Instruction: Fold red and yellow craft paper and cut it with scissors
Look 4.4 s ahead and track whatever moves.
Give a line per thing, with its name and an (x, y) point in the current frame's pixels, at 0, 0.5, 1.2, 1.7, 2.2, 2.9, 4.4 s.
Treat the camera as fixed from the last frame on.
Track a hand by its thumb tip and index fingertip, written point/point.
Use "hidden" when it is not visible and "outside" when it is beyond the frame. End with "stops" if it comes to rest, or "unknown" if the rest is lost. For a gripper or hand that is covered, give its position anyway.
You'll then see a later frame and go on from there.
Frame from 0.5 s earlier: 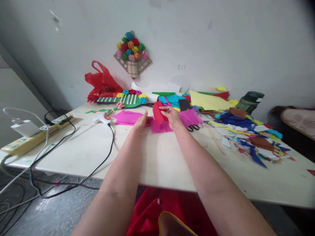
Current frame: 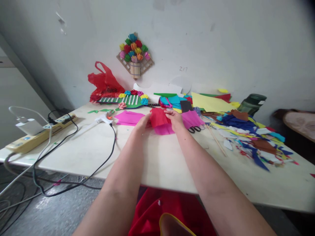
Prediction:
red crepe paper piece: (159, 118) (162, 121) (161, 124) stops
left hand: (153, 112)/(156, 117) (156, 119)/(155, 120) (153, 119)/(154, 119) (153, 120)/(152, 117) (152, 123)/(151, 116) stops
right hand: (166, 114)/(167, 112) (167, 117)/(167, 116) (167, 121)/(166, 120) (167, 123)/(165, 121) stops

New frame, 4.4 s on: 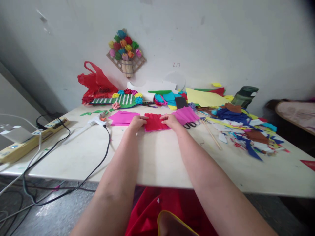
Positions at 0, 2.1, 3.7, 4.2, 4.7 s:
red crepe paper piece: (155, 122) (148, 125) (151, 124) (154, 121) (157, 115)
left hand: (147, 123)/(149, 119) (147, 120)/(143, 122) unknown
right hand: (162, 122)/(160, 120) (146, 125)/(149, 118) (154, 122)/(156, 117) (155, 123)/(155, 117) (156, 126)/(156, 117)

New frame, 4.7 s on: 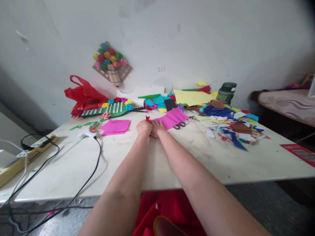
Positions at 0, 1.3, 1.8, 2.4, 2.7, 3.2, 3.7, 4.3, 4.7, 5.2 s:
long pink crepe paper strip: (166, 121) (166, 121) (166, 121) (166, 121) (164, 120) (164, 120) (163, 118) (162, 115) (160, 116) (159, 117)
black-handled scissors: (179, 125) (179, 125) (179, 125) (179, 125) (176, 127) (173, 125) (172, 126) (171, 127) (167, 126) (171, 112)
left hand: (149, 123)/(147, 124) (148, 122)/(146, 123) (147, 122)/(146, 123) (148, 119)/(147, 122) (148, 119)/(147, 122) (148, 118)/(146, 121) stops
right hand: (148, 131)/(148, 122) (149, 127)/(151, 120) (150, 128)/(154, 120) (152, 128)/(156, 120) (176, 121)/(178, 119) (174, 124)/(176, 122) unknown

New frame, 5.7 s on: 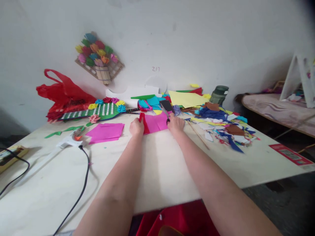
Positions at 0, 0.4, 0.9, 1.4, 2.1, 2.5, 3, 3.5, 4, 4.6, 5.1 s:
red crepe paper piece: (145, 123) (140, 120) (140, 119) (139, 119) (138, 118) stops
long pink crepe paper strip: (157, 122) (152, 117) (151, 117) (152, 115) stops
black-handled scissors: (168, 117) (161, 109) (162, 109) (157, 123) (161, 128) (155, 126) (153, 125) stops
left hand: (142, 118)/(140, 121) (137, 116)/(137, 119) (137, 115)/(137, 118) (137, 115)/(137, 117) (135, 114)/(135, 116) stops
right hand: (169, 121)/(170, 117) (163, 113)/(163, 109) (163, 113)/(165, 109) (149, 122)/(155, 126) (159, 128)/(160, 134) (153, 122)/(154, 130) (150, 121)/(151, 128) stops

